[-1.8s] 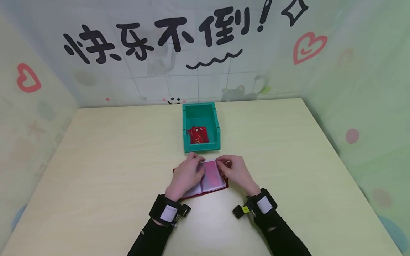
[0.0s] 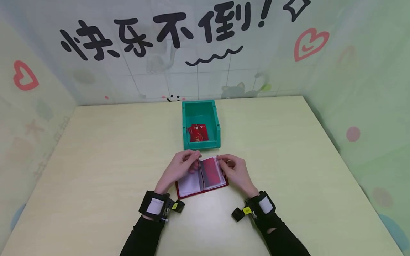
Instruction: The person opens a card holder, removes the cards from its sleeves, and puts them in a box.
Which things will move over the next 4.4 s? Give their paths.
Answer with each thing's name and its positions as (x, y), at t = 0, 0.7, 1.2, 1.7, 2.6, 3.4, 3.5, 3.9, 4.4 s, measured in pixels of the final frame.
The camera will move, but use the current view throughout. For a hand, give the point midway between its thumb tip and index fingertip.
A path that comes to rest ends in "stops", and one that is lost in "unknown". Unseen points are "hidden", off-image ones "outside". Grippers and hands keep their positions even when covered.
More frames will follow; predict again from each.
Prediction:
red VIP card: (201, 174) (197, 174) (189, 178) (191, 178) (198, 176) (207, 166) (207, 160) (206, 133) (200, 128)
left hand: (198, 155) (195, 153) (182, 166) (182, 169) stops
right hand: (215, 159) (215, 158) (211, 160) (195, 170) (199, 169) (207, 157) (208, 151) (207, 125) (196, 129)

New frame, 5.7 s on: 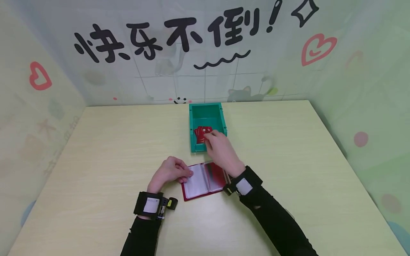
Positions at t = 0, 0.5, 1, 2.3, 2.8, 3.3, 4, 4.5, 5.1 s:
red VIP card: (216, 175) (216, 175) (216, 174) (205, 176) (197, 178) (196, 179) (198, 179) stops
left hand: (189, 171) (197, 165) (206, 164) (202, 159) (192, 163) (187, 169) stops
right hand: (202, 142) (218, 157) (217, 162) (208, 169) (207, 170) (202, 174) stops

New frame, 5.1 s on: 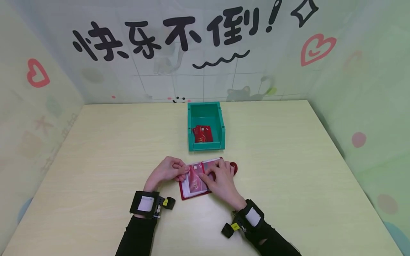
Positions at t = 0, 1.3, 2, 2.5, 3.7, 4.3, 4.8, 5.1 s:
red VIP card: (198, 178) (208, 174) (208, 129) (201, 133) (204, 135) stops
left hand: (186, 169) (187, 170) (186, 170) (187, 170) (190, 165) (205, 163) stops
right hand: (200, 175) (209, 169) (209, 126) (201, 132) (207, 157) (221, 155) (220, 160) (218, 163)

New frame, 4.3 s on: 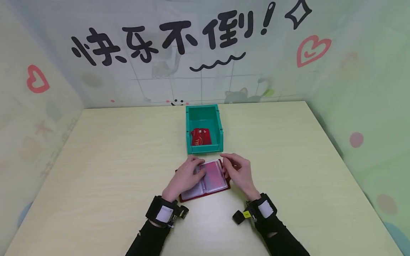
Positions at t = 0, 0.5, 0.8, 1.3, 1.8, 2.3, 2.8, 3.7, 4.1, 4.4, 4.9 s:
red VIP card: (213, 176) (213, 176) (213, 176) (210, 175) (202, 179) (196, 178) (192, 181) (197, 179) (199, 179) (203, 177) (209, 170)
left hand: (203, 165) (201, 164) (201, 164) (199, 165) (194, 163) (185, 167) (181, 172) (181, 172) stops
right hand: (218, 157) (218, 162) (216, 164) (214, 167) (200, 171) (196, 174) (195, 177) (199, 176) (201, 176) (204, 174) (209, 166)

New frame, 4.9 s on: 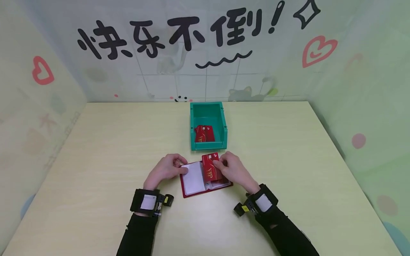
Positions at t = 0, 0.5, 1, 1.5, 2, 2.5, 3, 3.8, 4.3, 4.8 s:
red VIP card: (212, 167) (212, 139) (206, 127) (204, 131) (202, 133) (206, 134) stops
left hand: (185, 165) (186, 165) (186, 165) (186, 165) (186, 165) (186, 165) (200, 168) stops
right hand: (213, 164) (213, 139) (207, 128) (204, 126) (203, 131) (204, 134) (214, 162) (210, 169) stops

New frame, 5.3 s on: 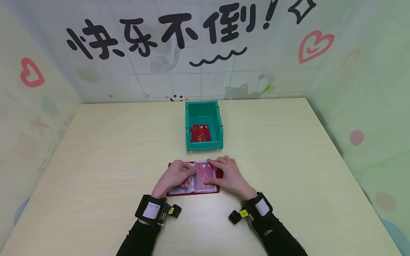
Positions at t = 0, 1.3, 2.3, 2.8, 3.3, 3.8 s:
red VIP card: (205, 176) (204, 176) (200, 175) (195, 175) (190, 154) (207, 126)
left hand: (194, 171) (192, 173) (192, 171) (189, 171) (185, 144) (201, 116)

